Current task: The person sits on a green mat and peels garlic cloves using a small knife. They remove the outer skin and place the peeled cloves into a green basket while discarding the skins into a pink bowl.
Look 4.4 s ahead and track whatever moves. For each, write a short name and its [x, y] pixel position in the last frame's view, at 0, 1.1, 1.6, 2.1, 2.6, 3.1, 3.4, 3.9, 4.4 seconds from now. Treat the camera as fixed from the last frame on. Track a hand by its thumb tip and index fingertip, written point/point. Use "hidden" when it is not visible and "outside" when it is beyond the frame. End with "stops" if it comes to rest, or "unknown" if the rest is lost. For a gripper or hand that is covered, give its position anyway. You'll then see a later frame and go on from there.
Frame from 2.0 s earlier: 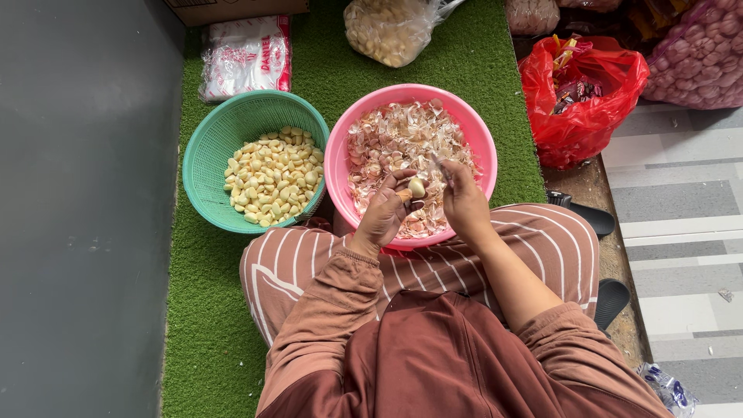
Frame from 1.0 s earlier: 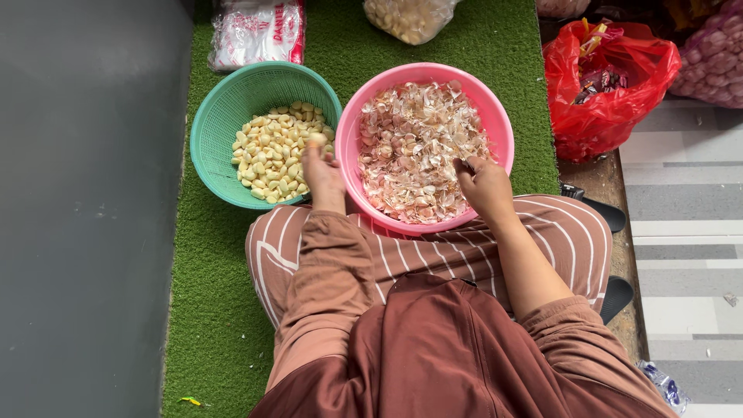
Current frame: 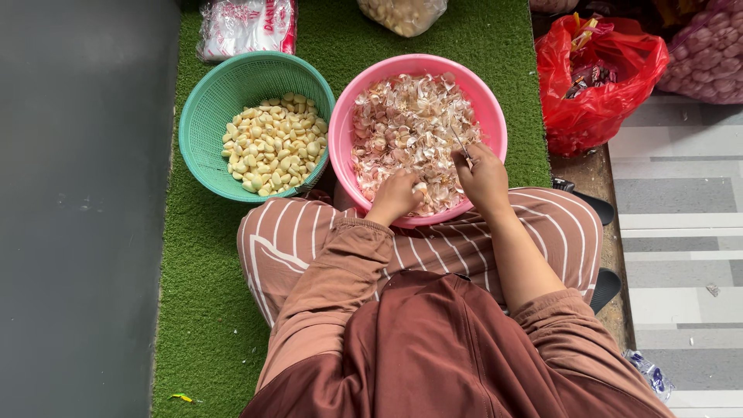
small knife: [462, 147] [445, 168] [449, 160] [453, 164] [454, 158] [450, 163] [429, 172] [416, 179] [408, 177]
partial garlic bulb: [419, 188] [432, 167] [429, 168] [432, 165] [439, 170] hidden hidden hidden hidden
left hand: [421, 192]/[418, 181] [424, 162]/[424, 159] [417, 163]/[416, 164] [414, 162]/[415, 164] [392, 147]/[401, 149] [396, 150]/[414, 151] [400, 151]/[409, 157] [391, 156]/[407, 158] [395, 159]/[402, 162]
right hand: [451, 152]/[459, 155] [430, 183]/[433, 157] [424, 182]/[425, 157] [424, 179]/[423, 157] [428, 178]/[440, 158] [438, 174]/[454, 143] [433, 189]/[425, 160] [423, 195]/[416, 161] [419, 191]/[411, 169]

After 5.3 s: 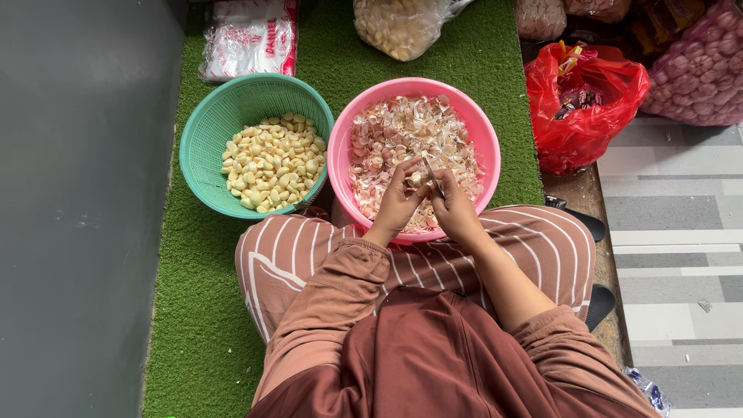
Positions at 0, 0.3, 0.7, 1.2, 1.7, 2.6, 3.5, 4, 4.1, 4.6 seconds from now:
small knife: [435, 181] [441, 179] [456, 176] [429, 192] [427, 189] [458, 167] [464, 168] [435, 188] [440, 185] [426, 185]
left hand: [429, 185]/[420, 160] [428, 185]/[429, 172] [424, 183]/[419, 172] [421, 186]/[415, 171] [424, 187]/[419, 174] [420, 184]/[412, 170] [416, 179]/[411, 164] [422, 183]/[414, 170] [422, 183]/[413, 169] [422, 184]/[409, 174]
right hand: [432, 193]/[430, 180] [437, 188]/[437, 177] [452, 183]/[451, 155] [433, 202]/[430, 165] [432, 199]/[427, 178] [451, 178]/[456, 144] [457, 168]/[459, 155] [429, 189]/[439, 187] [435, 193]/[438, 162] [434, 202]/[431, 173]

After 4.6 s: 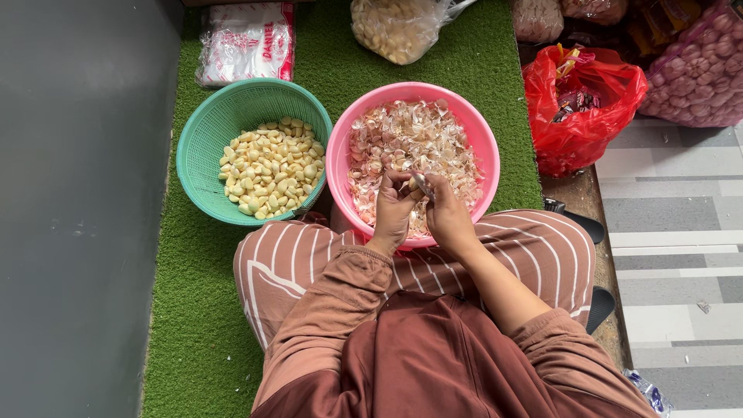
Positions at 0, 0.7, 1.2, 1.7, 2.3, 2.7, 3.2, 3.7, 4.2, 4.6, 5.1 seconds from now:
small knife: [426, 189] [431, 189] [429, 194] [445, 187] [446, 189] [431, 195] [437, 190] [452, 190] [434, 192] [432, 194] [443, 188]
left hand: [421, 188]/[409, 178] [422, 191]/[414, 178] [424, 192]/[419, 176] [424, 194]/[419, 180] [423, 192]/[421, 170] [423, 194]/[420, 180] [423, 191]/[423, 176] [419, 188]/[420, 172] [421, 188]/[419, 172] [423, 192]/[420, 178] [418, 186]/[426, 175]
right hand: [434, 206]/[431, 177] [435, 199]/[434, 176] [435, 207]/[435, 175] [441, 192]/[442, 175] [435, 193]/[440, 181] [434, 207]/[433, 181] [442, 199]/[436, 182] [445, 193]/[446, 197] [434, 205]/[439, 173] [434, 206]/[432, 184] [445, 195]/[447, 179]

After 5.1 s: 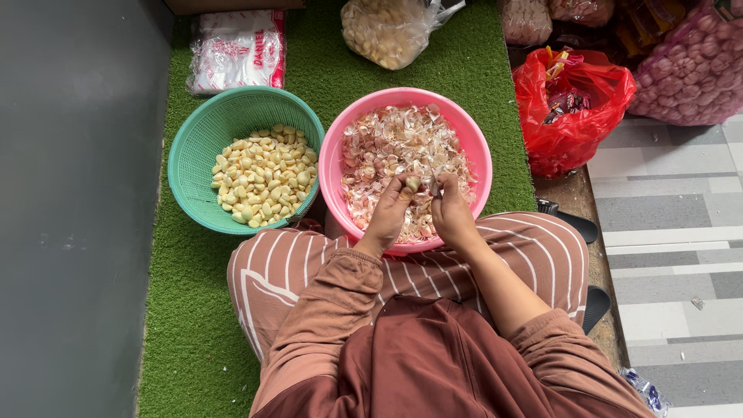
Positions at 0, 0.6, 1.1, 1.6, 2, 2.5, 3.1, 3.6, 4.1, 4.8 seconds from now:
small knife: [435, 189] [439, 187] [421, 197] [440, 189] [461, 168] [441, 191] [428, 195] [431, 198] [439, 182] [459, 176]
left hand: [410, 188]/[418, 177] [411, 189]/[415, 174] [420, 195]/[414, 176] [420, 196]/[420, 180] [391, 178]/[412, 172] [403, 187]/[409, 176] [406, 187]/[407, 183] [409, 191]/[411, 186] [409, 195]/[415, 178] [316, 170]/[291, 157]
right hand: [437, 197]/[439, 180] [430, 197]/[442, 191] [424, 208]/[429, 182] [438, 197]/[437, 180] [454, 180]/[456, 172] [434, 200]/[436, 182] [430, 208]/[428, 186] [431, 202]/[429, 189] [437, 196]/[437, 185] [447, 186]/[443, 177]

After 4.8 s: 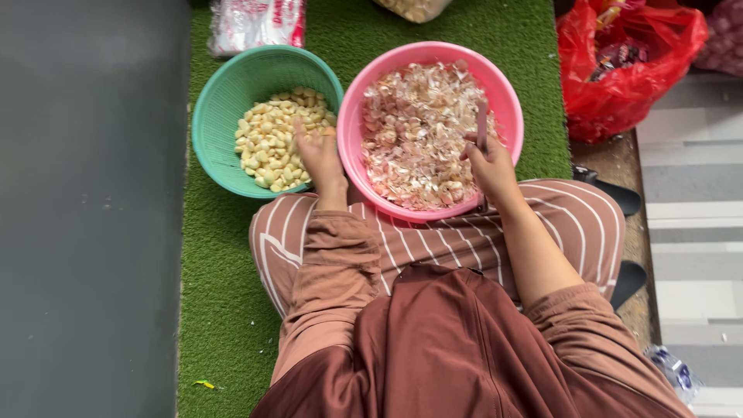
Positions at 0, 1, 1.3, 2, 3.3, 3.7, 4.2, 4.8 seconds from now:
small knife: [482, 137] [477, 148] [460, 147] [440, 162] stops
partial garlic bulb: hidden [448, 176] [430, 146] [433, 145] [432, 151] [432, 152] [434, 158] [433, 159]
left hand: [331, 133]/[306, 120] [449, 190]/[446, 172] [422, 157]/[430, 142] [429, 158]/[428, 131] [433, 159]/[432, 140] [432, 162]/[433, 138] [439, 167]/[431, 149] [432, 165]/[432, 145]
right hand: [469, 147]/[465, 138] [461, 156]/[468, 142] [451, 162]/[459, 138] [443, 174]/[451, 128] [440, 184]/[434, 132] [443, 187]/[437, 137] [441, 178]/[450, 128] [433, 180]/[436, 147]

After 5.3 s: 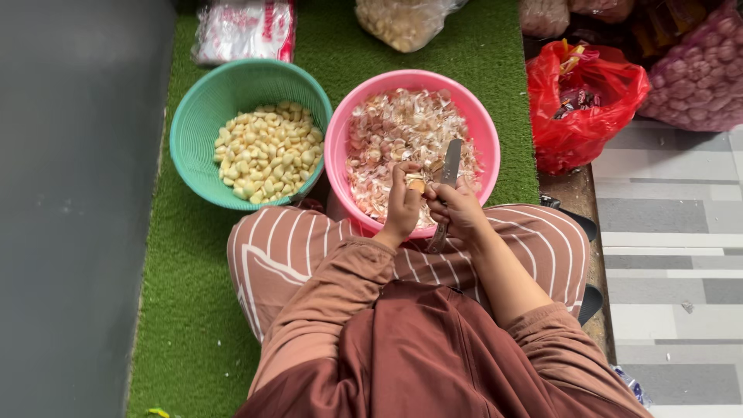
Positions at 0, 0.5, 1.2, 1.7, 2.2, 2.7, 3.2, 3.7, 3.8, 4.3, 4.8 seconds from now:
small knife: [448, 180] [443, 179] [395, 173] [417, 140] [469, 150] [432, 169] [494, 142] [479, 151] [469, 149] [465, 153] [463, 162]
partial garlic bulb: [418, 182] [403, 184] [382, 174] [397, 149] [432, 152] [424, 153] [468, 144] [478, 150] [476, 151] [458, 182] [440, 213]
garlic clove: hidden hidden hidden hidden hidden hidden [424, 151] [436, 145] [437, 144] [441, 152] [445, 154]
left hand: [413, 186]/[416, 168] [387, 172]/[399, 163] [372, 166]/[376, 166] [380, 156]/[382, 143] [439, 161]/[438, 138] [414, 147]/[422, 144] [422, 144]/[431, 142] [431, 147]/[433, 138] [428, 147]/[429, 137] [435, 153]/[437, 150] [442, 154]/[443, 146]
right hand: [434, 186]/[437, 183] [432, 183]/[430, 166] [380, 190]/[383, 182] [403, 153]/[394, 150] [441, 165]/[439, 150] [431, 176]/[432, 160] [459, 149]/[468, 138] [469, 162]/[475, 141] [464, 166]/[465, 149] [453, 160]/[459, 151] [454, 166]/[454, 149]

